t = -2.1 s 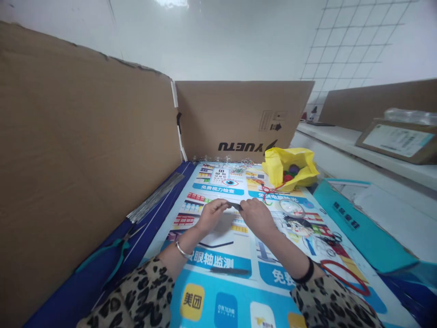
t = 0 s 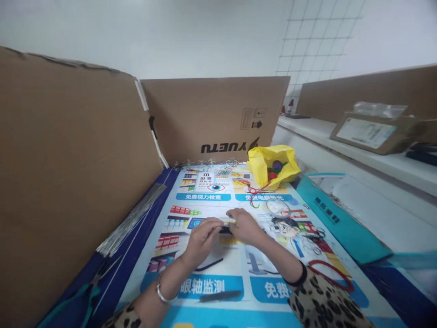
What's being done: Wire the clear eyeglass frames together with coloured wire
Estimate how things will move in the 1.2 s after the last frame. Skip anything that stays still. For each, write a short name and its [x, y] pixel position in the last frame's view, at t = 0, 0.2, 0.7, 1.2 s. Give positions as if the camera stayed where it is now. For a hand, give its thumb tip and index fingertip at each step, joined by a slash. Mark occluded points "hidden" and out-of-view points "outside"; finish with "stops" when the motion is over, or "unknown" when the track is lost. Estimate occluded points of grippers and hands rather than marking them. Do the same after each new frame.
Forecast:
left hand: [218, 228]/[224, 225] [224, 238]/[233, 238] [227, 247]/[234, 250] [261, 263]/[255, 278]
right hand: [228, 222]/[226, 213] [233, 203]/[230, 195] [240, 209]/[238, 213] [270, 227]/[264, 234]

